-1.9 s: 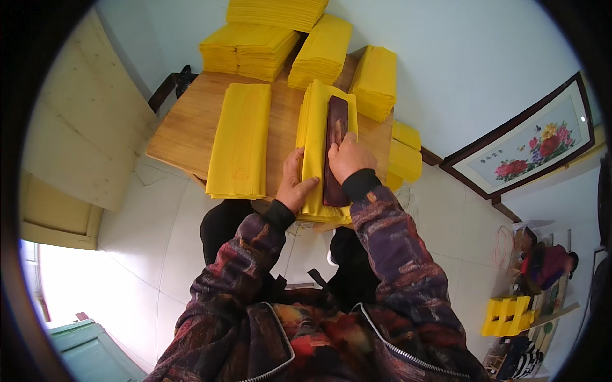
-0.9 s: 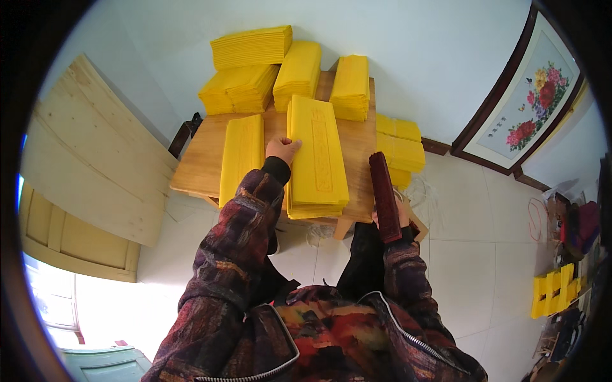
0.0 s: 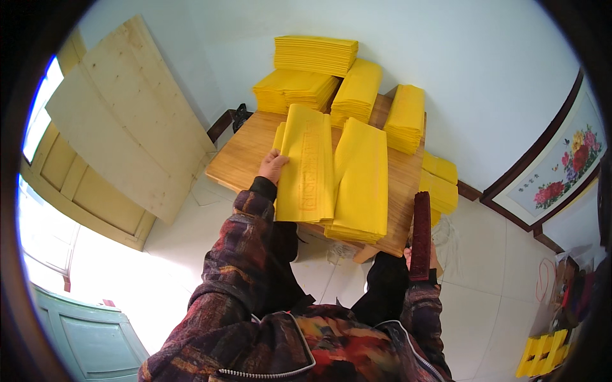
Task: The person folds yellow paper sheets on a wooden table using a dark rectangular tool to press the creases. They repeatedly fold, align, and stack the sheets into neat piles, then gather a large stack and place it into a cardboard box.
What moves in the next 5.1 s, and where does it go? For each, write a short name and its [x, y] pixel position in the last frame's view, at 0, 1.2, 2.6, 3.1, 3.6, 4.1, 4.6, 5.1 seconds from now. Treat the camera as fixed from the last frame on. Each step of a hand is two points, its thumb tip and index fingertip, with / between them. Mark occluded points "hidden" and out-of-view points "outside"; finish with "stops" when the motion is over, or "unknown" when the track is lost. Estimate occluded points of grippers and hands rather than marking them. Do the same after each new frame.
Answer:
dark red wooden stamp block: [421, 236] [419, 238] [416, 236] [417, 203] [397, 173] [379, 171] [372, 177] [372, 177]
folded yellow paper sheet: [306, 164] [289, 165] stops
left hand: [288, 157]/[285, 157] [264, 153]/[259, 152] [345, 171]/[344, 160] [341, 177]/[341, 162] [348, 187]/[351, 173] [354, 194]/[353, 175] [355, 200]/[354, 178] [354, 200]/[353, 177]
right hand: [432, 238]/[419, 235] [430, 242]/[416, 242] [429, 240]/[416, 236] [427, 207]/[418, 200] [408, 173]/[399, 168] [382, 163]/[392, 165] [372, 172]/[383, 174] [370, 171]/[380, 174]

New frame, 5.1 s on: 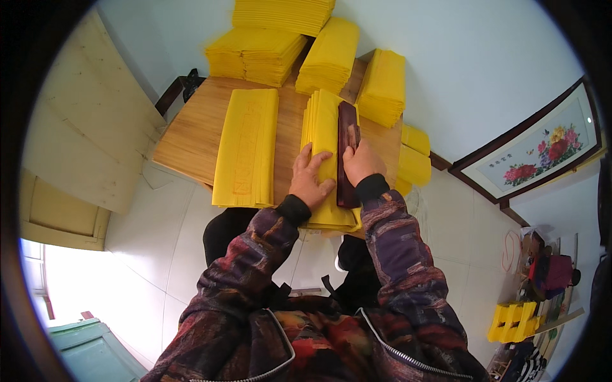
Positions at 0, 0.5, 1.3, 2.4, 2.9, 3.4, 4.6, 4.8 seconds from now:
dark red wooden stamp block: [348, 154] [400, 158] [401, 210] [404, 213] [402, 214] [403, 214] [378, 253] [379, 254]
folded yellow paper sheet: [329, 151] [329, 151] [326, 148] [245, 138] [245, 143] stops
left hand: [328, 182]/[326, 155] [325, 171]/[322, 147] [315, 139]/[302, 135] [229, 131]/[222, 129] [229, 132]/[224, 128] [226, 128]/[227, 117] [223, 207]/[225, 205] [227, 208]/[228, 206]
right hand: [347, 147]/[357, 150] [418, 159]/[404, 155] [412, 216]/[402, 207] [416, 217]/[408, 212] [416, 219]/[403, 216] [416, 219]/[404, 212] [374, 254]/[378, 260] [376, 254]/[379, 259]

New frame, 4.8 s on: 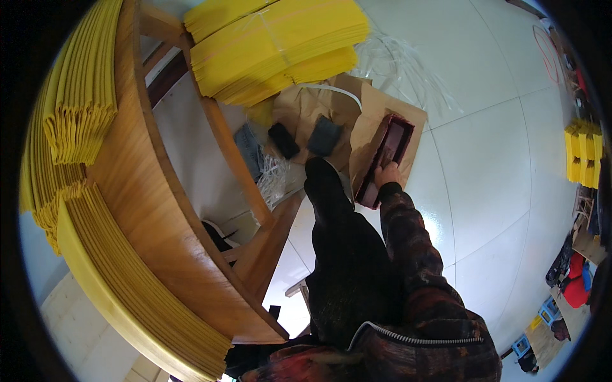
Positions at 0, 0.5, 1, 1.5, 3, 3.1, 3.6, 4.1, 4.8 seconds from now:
dark red wooden stamp block: [384, 162] [384, 164] [383, 162] [381, 163] [104, 296] [106, 287] [130, 274] [135, 269] [271, 308]
folded yellow paper sheet: [113, 308] [113, 308] [113, 308] [113, 308] [113, 308] [113, 308] [113, 308] [113, 308] [129, 281]
left hand: [178, 313]/[181, 301] [181, 300]/[184, 289] [180, 304]/[183, 292] [178, 307]/[182, 295] [142, 310]/[128, 279] [144, 314]/[125, 282] [158, 301]/[128, 274] [161, 289]/[129, 266] [114, 252]/[112, 241]
right hand: [379, 167]/[390, 169] [377, 167]/[389, 168] [379, 167]/[391, 166] [371, 166]/[383, 165] [88, 298]/[99, 291] [91, 289]/[98, 279] [118, 277]/[121, 259] [125, 272]/[127, 252] [294, 320]/[256, 296]

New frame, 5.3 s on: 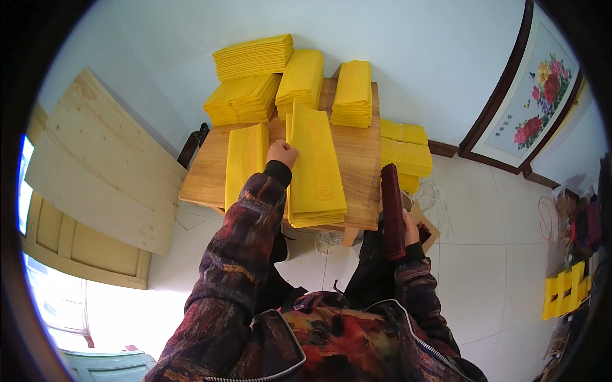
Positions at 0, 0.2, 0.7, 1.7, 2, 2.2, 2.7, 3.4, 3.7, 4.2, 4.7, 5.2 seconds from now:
dark red wooden stamp block: [392, 211] [395, 212] [398, 212] [395, 213] [398, 214] [398, 214] [394, 214] [336, 163] [327, 159] [323, 166] stops
folded yellow paper sheet: [316, 159] [306, 158] [245, 168] stops
left hand: [295, 150]/[288, 154] [285, 148]/[280, 150] [234, 165]/[233, 165] [274, 180]/[277, 177] [277, 176]/[286, 180] [279, 168]/[282, 168] [307, 167]/[308, 162] [305, 187]/[303, 168] [306, 190]/[302, 169] [309, 197]/[303, 172] [317, 207]/[301, 172] [315, 198]/[305, 173]
right hand: [407, 210]/[395, 208] [406, 212]/[396, 208] [398, 221]/[400, 208] [388, 228]/[395, 211] [410, 214]/[400, 211] [410, 213]/[399, 211] [411, 213]/[395, 214] [340, 156]/[349, 159] [327, 153]/[340, 154] [318, 160]/[330, 156] [318, 162]/[331, 161] [323, 158]/[334, 157]

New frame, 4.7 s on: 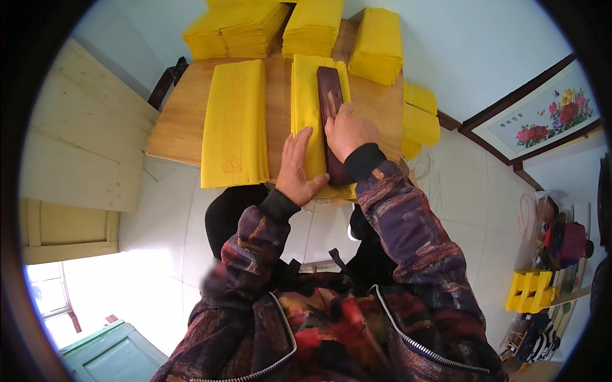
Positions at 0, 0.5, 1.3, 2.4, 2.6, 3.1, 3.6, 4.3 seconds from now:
dark red wooden stamp block: [334, 125] [337, 122] [408, 186] [410, 187] [409, 188] [407, 189] [401, 177] [343, 114]
folded yellow paper sheet: [311, 120] [311, 120] [323, 119] [279, 110] [236, 113] [236, 121] stops
left hand: [326, 176]/[312, 130] [323, 163]/[315, 130] [297, 105]/[289, 105] [260, 104]/[254, 85] [224, 104]/[222, 87] [219, 110]/[215, 95] [214, 107]/[209, 85] [316, 184]/[304, 148]
right hand: [333, 119]/[347, 119] [339, 114]/[350, 114] [424, 187]/[409, 183] [413, 199]/[413, 184] [413, 197]/[411, 184] [399, 204]/[408, 185] [416, 175]/[404, 174] [343, 103]/[357, 104]

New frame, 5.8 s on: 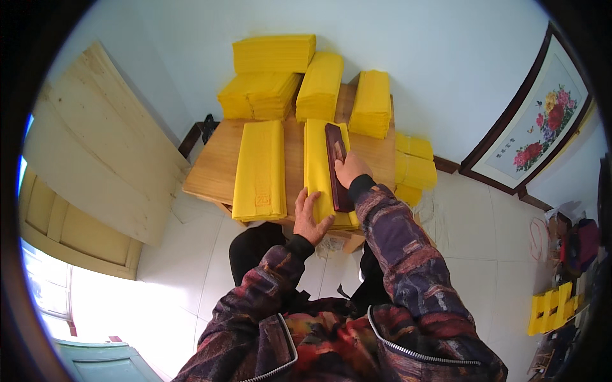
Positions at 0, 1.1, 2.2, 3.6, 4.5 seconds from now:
dark red wooden stamp block: [338, 167] [409, 219] [412, 219] [343, 161] [325, 170]
folded yellow paper sheet: [320, 172] [330, 170] [261, 165] [258, 169] [258, 169]
left hand: [331, 218]/[317, 194] [307, 154]/[302, 157] [247, 158]/[246, 148] [332, 224]/[307, 191] [338, 225]/[309, 196]
right hand: [339, 159]/[348, 161] [422, 220]/[410, 218] [425, 225]/[412, 220] [346, 152]/[355, 156] [321, 166]/[334, 164]

